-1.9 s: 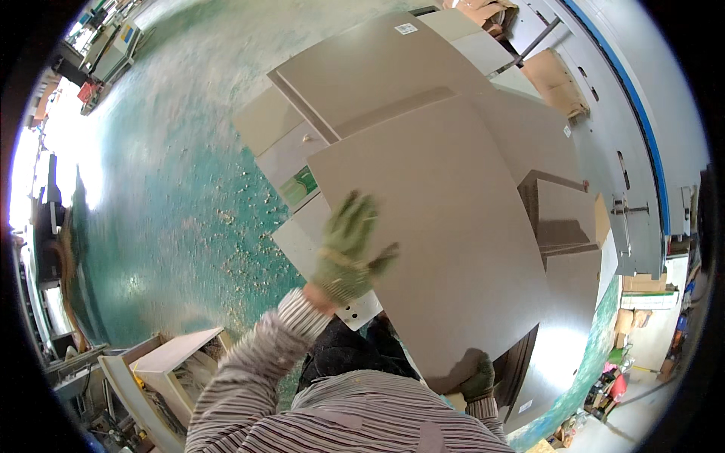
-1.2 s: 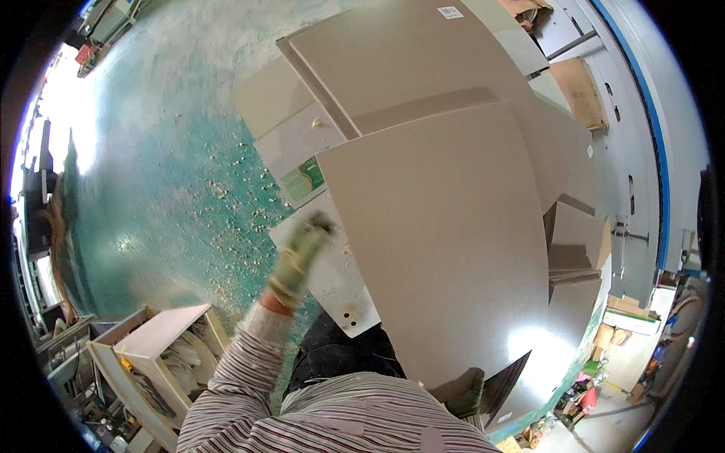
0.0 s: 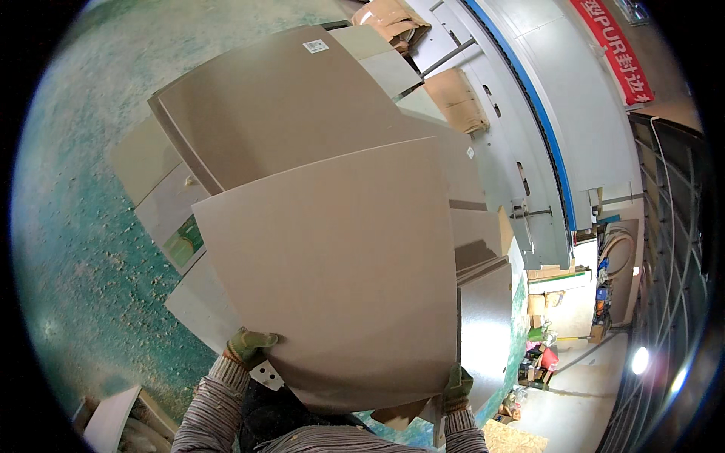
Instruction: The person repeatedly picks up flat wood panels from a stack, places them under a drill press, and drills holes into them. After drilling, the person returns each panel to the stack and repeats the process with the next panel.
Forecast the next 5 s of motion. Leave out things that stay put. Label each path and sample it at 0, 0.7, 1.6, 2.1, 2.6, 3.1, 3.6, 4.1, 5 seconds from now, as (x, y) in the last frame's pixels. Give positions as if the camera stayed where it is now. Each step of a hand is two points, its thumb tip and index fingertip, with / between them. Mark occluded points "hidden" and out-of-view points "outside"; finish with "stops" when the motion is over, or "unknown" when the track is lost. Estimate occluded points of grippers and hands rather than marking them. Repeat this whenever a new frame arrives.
gray-brown laminated wood panel: (346, 272) (425, 268) (576, 374) (560, 418) (601, 449) hidden hidden hidden (493, 414)
left hand: (272, 335)/(281, 318) (299, 358)/(310, 315) outside unknown
right hand: (456, 364)/(447, 374) (472, 396)/(456, 397) (486, 410)/(473, 405) (568, 418)/(575, 409) (612, 440)/(624, 415) outside outside outside outside/(498, 445)

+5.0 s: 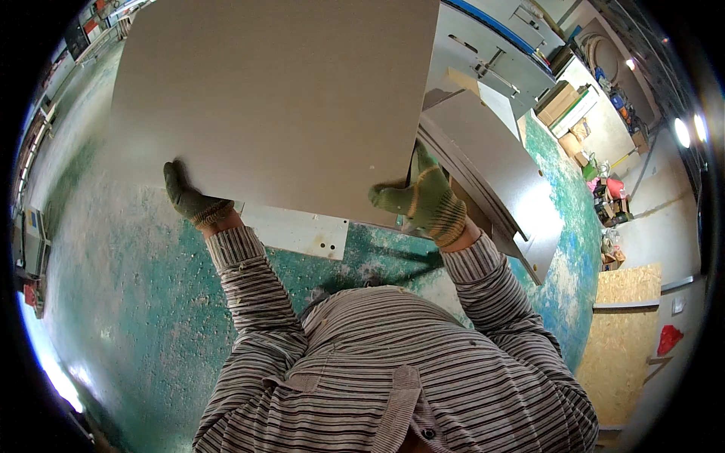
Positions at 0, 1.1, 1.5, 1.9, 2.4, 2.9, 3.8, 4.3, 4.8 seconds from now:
gray-brown laminated wood panel: (272, 96) (296, 131) (284, 127) (276, 112) (255, 59) (329, 82) (328, 116) (324, 101) (309, 130)
left hand: (168, 166)/(179, 145) (217, 159)/(226, 153) (242, 165)/(255, 163) (260, 184)/(264, 181) (214, 89)/(223, 75) (315, 153)/(299, 136) (275, 194)/(289, 189) (297, 171)/(298, 170) (271, 201)/(273, 199)
right hand: (369, 187)/(378, 137) (356, 195)/(347, 192) (330, 204)/(331, 202) (337, 119)/(342, 95) (304, 130)/(300, 90) (367, 163)/(362, 155) (304, 178)/(298, 155) (376, 145)/(377, 118) (352, 153)/(350, 127)

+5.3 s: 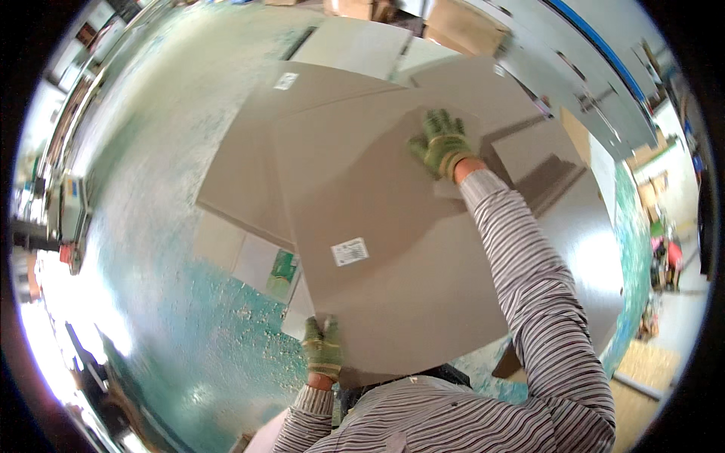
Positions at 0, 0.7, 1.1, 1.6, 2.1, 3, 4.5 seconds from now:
gray-brown laminated wood panel: (397, 232) (388, 218) (390, 234) (388, 238) outside outside outside
left hand: (330, 318)/(327, 323) (346, 322)/(339, 320) (312, 332)/(327, 315) (308, 303)/(318, 299) outside/(195, 442) unknown
right hand: (413, 143)/(430, 113) (276, 250)/(267, 214) (449, 342)/(435, 328) (498, 289)/(496, 282) (457, 428)/(458, 402) (294, 426)/(300, 419) (204, 447)/(206, 438)

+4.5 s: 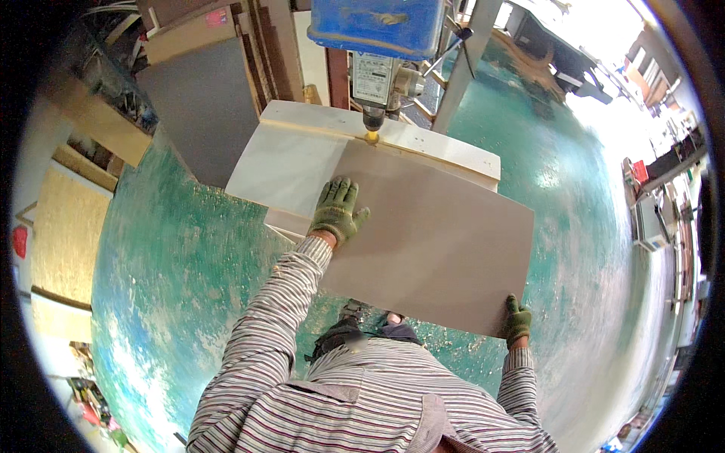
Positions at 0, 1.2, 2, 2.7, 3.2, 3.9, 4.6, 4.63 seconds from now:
gray-brown laminated wood panel: (428, 238) (410, 214) (415, 211) (415, 214) (414, 211) (413, 208) (415, 218) (416, 218)
drill press feed handle: (444, 54) hidden (436, 102) (436, 113) (434, 114) (435, 116) (451, 50) (451, 50)
left hand: (364, 211)/(353, 183) (366, 197)/(349, 169) stops
right hand: (512, 296)/(508, 308) (518, 146)/(528, 131) (428, 116)/(432, 123) (427, 129)/(434, 131) (427, 130)/(433, 133) (428, 129)/(429, 132) (494, 99)/(500, 76) (506, 110)/(514, 89)

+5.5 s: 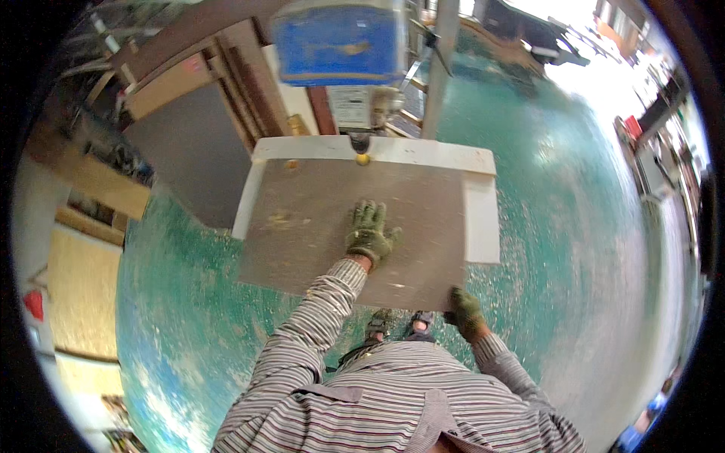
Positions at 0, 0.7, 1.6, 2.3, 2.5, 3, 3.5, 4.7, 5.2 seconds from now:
gray-brown laminated wood panel: (353, 230) (315, 219) (316, 219) (317, 216) (316, 215) (302, 227) (295, 228) stops
drill press feed handle: (416, 62) (416, 62) (416, 62) (416, 62) (416, 62) (416, 62) (437, 65) (419, 122) (411, 127)
left hand: (391, 230)/(377, 203) (339, 222)/(325, 196) (336, 221)/(323, 196) (333, 221)/(320, 195) (332, 220)/(319, 195) (340, 222)/(324, 196) (346, 220)/(327, 195) stops
right hand: (455, 288)/(449, 296) (374, 281)/(370, 287) (366, 285)/(366, 290) (361, 287)/(360, 291) (360, 288)/(358, 292) (436, 206)/(440, 199) (443, 49)/(443, 38) (420, 143)/(424, 143) (412, 142)/(417, 139)

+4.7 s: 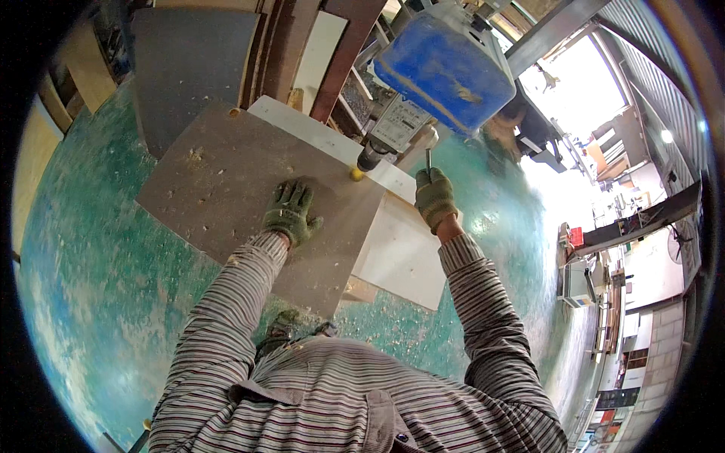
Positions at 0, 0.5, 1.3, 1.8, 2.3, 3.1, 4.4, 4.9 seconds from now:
gray-brown laminated wood panel: (258, 202) (261, 202) (259, 204) (257, 203) (280, 238) (410, 334) outside hidden
drill press feed handle: (428, 162) (424, 165) (426, 165) (453, 135) (453, 135) hidden hidden hidden
left hand: (317, 216)/(308, 185) (317, 219)/(307, 187) (316, 218)/(306, 187) (317, 218)/(309, 187) (192, 172)/(198, 165) (216, 179)/(257, 185) outside outside
right hand: (417, 179)/(419, 181) (415, 176)/(419, 176) (414, 178)/(420, 172) (369, 269)/(364, 273) (346, 316)/(342, 315) (428, 430)/(438, 419) outside (112, 449)/(114, 443)

